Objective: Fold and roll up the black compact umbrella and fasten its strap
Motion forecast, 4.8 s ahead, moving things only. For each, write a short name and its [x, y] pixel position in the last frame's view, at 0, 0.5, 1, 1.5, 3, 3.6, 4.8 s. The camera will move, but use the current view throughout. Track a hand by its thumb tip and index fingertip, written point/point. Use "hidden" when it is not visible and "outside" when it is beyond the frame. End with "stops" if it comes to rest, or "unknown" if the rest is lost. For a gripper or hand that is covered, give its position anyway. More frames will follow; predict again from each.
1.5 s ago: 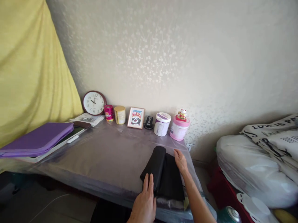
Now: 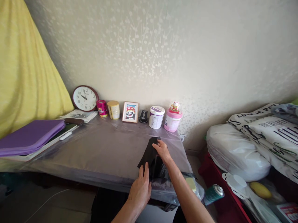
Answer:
right hand: [153, 144]/[154, 140] [148, 147]/[150, 142] [145, 150]/[146, 147] [147, 157]/[142, 156] [163, 148]/[164, 145] [156, 146]/[156, 142] [154, 146]/[157, 141]

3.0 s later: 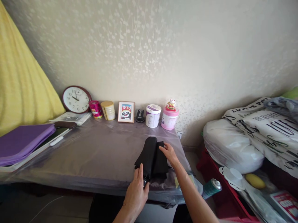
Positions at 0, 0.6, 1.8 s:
right hand: [160, 147]/[162, 143] [153, 145]/[154, 141] [151, 145]/[155, 140]

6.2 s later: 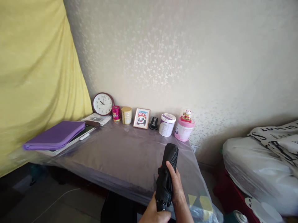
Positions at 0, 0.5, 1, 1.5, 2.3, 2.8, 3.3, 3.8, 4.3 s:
black compact umbrella: [167, 176] [167, 174] [167, 177] [166, 178] [166, 177] [165, 176] [163, 171] [158, 169] [158, 168]
left hand: [172, 215]/[169, 197] [160, 211]/[151, 186] [170, 214]/[171, 197] [167, 216]/[160, 187] [168, 214]/[164, 191] [158, 212]/[151, 182] [159, 193]/[151, 169] [152, 187]/[155, 167] [152, 187]/[158, 169]
right hand: [169, 162]/[164, 165] [166, 165]/[166, 166] [171, 163]/[163, 170] [169, 164]/[165, 167] [169, 165]/[164, 169] [164, 167]/[163, 167] [162, 166]/[165, 163] [161, 169]/[159, 164] [164, 171]/[163, 171]

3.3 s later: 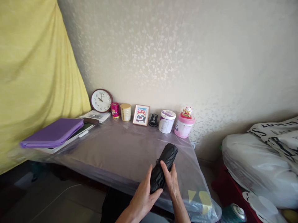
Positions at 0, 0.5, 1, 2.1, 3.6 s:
black compact umbrella: [163, 168] [159, 166] [158, 165] stops
left hand: [159, 189]/[151, 166] [152, 184]/[155, 164] [153, 183]/[158, 166] [143, 186]/[149, 165] [143, 186]/[148, 165]
right hand: [162, 162]/[165, 160] [161, 165]/[159, 161] [164, 168]/[163, 168] [159, 158]/[158, 158] [179, 164]/[177, 163]

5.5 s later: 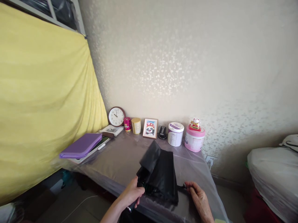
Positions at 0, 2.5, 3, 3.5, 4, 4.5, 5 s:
black compact umbrella: [157, 173] [177, 180] [180, 184] [179, 186] [178, 183] stops
left hand: [146, 188]/[145, 180] [162, 199]/[162, 178] [163, 203]/[162, 179] [159, 207]/[161, 181] [158, 208]/[164, 186] [161, 207]/[161, 180] [162, 209]/[166, 186]
right hand: [189, 187]/[185, 185] [214, 205]/[215, 209] [195, 174]/[190, 169] [180, 170]/[173, 165] [169, 162]/[166, 162] [168, 167]/[164, 164] [168, 182]/[163, 180]

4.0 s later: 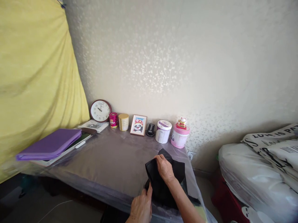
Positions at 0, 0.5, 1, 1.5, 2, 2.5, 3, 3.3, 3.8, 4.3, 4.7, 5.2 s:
left hand: [145, 204]/[151, 182] [148, 203]/[149, 176] [149, 205]/[153, 182] [150, 204]/[151, 178] [149, 201]/[151, 179] [150, 200]/[150, 180] [150, 200]/[150, 180] [149, 200]/[151, 180] [154, 196]/[155, 185] [154, 190]/[156, 190] [152, 197]/[158, 182] [153, 200]/[158, 180]
right hand: [158, 159]/[154, 159] [156, 163]/[153, 161] [156, 178]/[151, 176] [157, 159]/[156, 162] [186, 167]/[188, 165] [181, 182]/[182, 181] [165, 162]/[164, 159] [156, 162]/[157, 159] [157, 164]/[155, 162] [155, 166]/[153, 164] [153, 174]/[149, 178] [158, 158]/[156, 161]

